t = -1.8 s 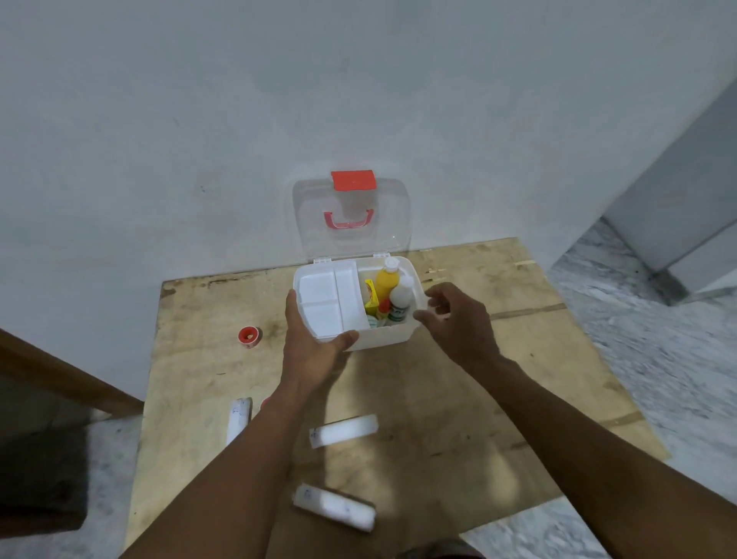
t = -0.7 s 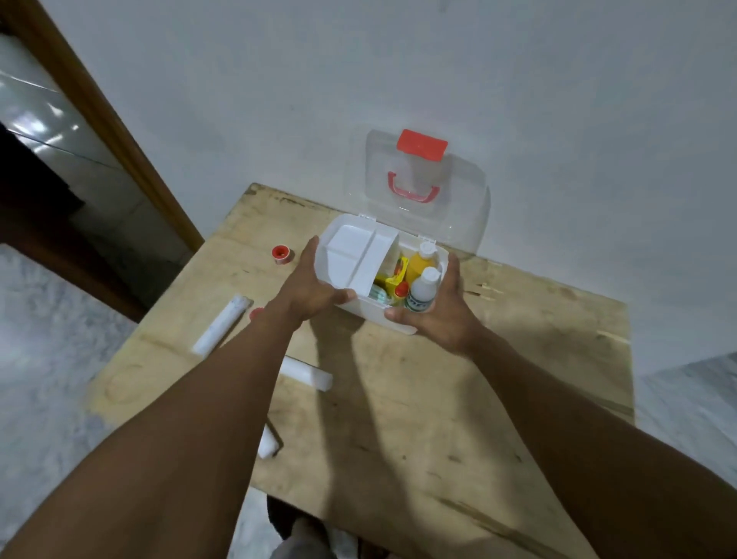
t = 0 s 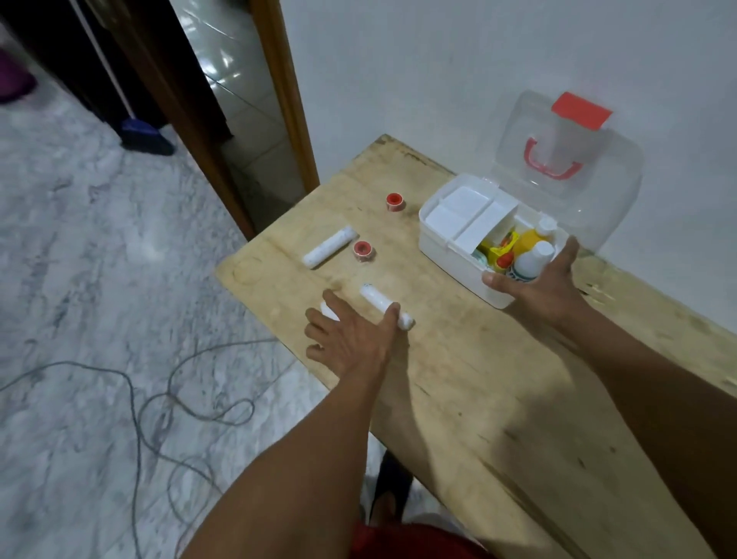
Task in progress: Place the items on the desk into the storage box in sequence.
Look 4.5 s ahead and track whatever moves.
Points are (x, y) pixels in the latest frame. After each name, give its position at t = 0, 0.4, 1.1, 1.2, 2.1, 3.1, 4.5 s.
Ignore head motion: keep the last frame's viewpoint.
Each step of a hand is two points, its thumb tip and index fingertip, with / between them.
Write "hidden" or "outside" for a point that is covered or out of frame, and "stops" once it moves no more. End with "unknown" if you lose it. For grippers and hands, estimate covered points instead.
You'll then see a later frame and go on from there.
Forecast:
white bandage roll: (383, 304) (369, 291) (454, 187) (477, 176) (516, 264) (524, 276) (524, 276)
white bandage roll: (330, 311) (352, 302) hidden hidden (511, 254) (509, 231) (504, 268)
left hand: (397, 303)/(326, 295) (384, 314)/(353, 287) (461, 200)/(465, 193) (483, 186)/(494, 179) (512, 258)/(514, 255) (508, 232)/(528, 211) (497, 239)/(510, 246)
right hand: (482, 275)/(560, 229) (484, 273)/(565, 229) (484, 272)/(577, 221) (485, 277)/(568, 223) (485, 277)/(557, 221) (484, 273)/(562, 225) (485, 275)/(562, 227)

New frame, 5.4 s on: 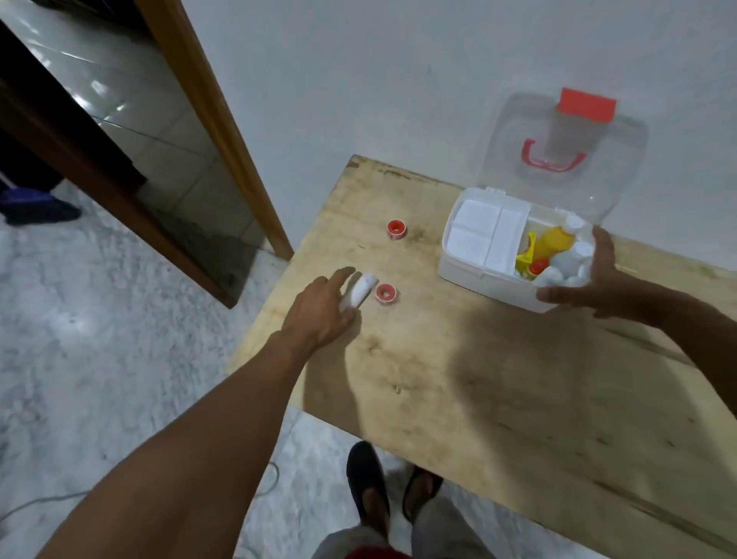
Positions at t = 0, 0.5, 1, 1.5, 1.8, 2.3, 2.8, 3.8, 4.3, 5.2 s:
long white bandage roll: (356, 295) (388, 243) (519, 230) (512, 233) (512, 234) (507, 240) stops
red and white tape roll: (397, 229) (397, 229) (397, 229) (397, 229) (397, 229) (397, 229) (397, 229) (403, 225) (459, 188) (482, 213)
red and white tape roll: (386, 294) (386, 294) hidden hidden hidden hidden hidden hidden (442, 194) (459, 222)
left hand: (355, 310)/(350, 270) (391, 252)/(388, 213) (523, 239)/(518, 203) (516, 244)/(511, 207) (521, 250)/(510, 210) (504, 257)/(505, 215) (448, 235)/(448, 221) (398, 213)/(395, 221) (470, 195)/(469, 176) (497, 217)/(496, 186)
right hand: (537, 290)/(583, 222) (540, 299)/(581, 223) (538, 299)/(583, 216) (531, 295)/(576, 226) (528, 296)/(574, 229) (531, 292)/(573, 226) (539, 298)/(572, 224) (539, 290)/(582, 213) (535, 287)/(596, 208) (535, 290)/(581, 220)

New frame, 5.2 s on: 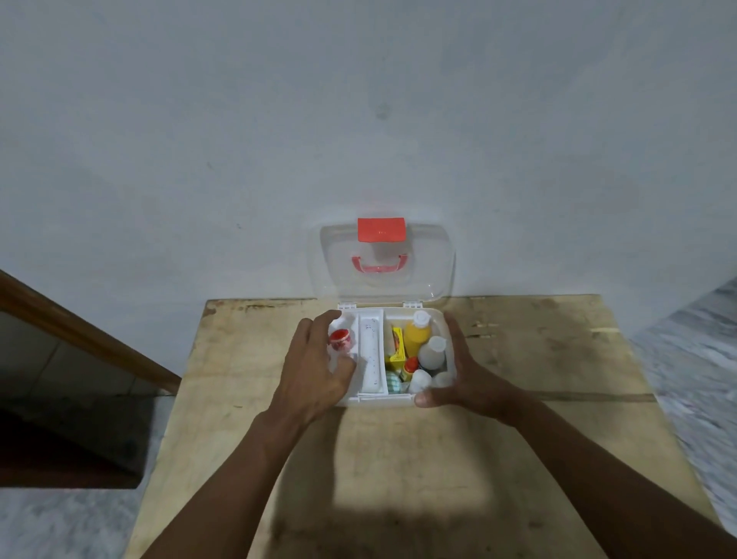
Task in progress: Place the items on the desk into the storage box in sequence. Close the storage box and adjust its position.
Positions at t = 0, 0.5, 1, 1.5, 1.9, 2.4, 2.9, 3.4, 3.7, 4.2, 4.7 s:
red and white tape roll: (319, 358) (335, 371) (326, 374) stops
left hand: (349, 350)/(341, 314) (363, 382)/(332, 318) (374, 402)/(341, 341) (371, 393)/(337, 337) (371, 395)/(331, 339) (371, 396)/(331, 341) (371, 399)/(332, 356) (369, 398)/(317, 348) (368, 402)/(316, 352) (374, 405)/(324, 348) (375, 441)/(333, 352)
right hand: (413, 402)/(428, 315) (410, 402)/(426, 316) (409, 404)/(429, 315) (432, 314)/(468, 265) (402, 264)/(381, 218) (384, 234)/(380, 226) (387, 319)/(396, 317) (387, 379)/(385, 368) (413, 401)/(397, 383) (398, 409)/(390, 389) (383, 429)/(389, 395)

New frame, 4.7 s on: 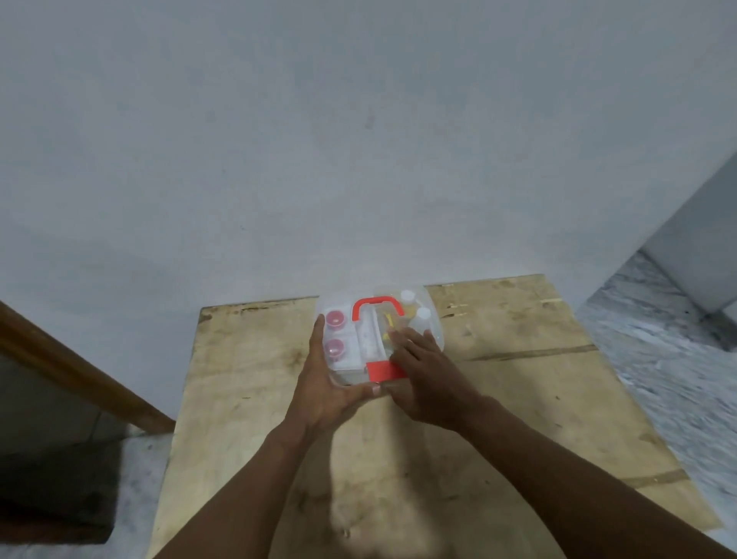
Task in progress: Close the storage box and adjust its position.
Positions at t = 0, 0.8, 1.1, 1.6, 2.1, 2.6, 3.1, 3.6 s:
clear plastic storage box with red handle and latch: (379, 334) (381, 333) (380, 332) (383, 321) (383, 314) (379, 328) (374, 312) (371, 297)
left hand: (387, 389)/(344, 318) (385, 380)/(349, 314) (379, 375)/(339, 320) (381, 359)/(327, 316) (382, 349)/(326, 309) (375, 367)/(321, 322) (366, 346)/(323, 306) (365, 327)/(317, 286)
right hand: (388, 387)/(390, 359) (396, 378)/(424, 318) (390, 373)/(419, 319) (393, 357)/(425, 311) (392, 348)/(426, 305) (396, 364)/(419, 318) (392, 341)/(412, 300) (387, 325)/(408, 287)

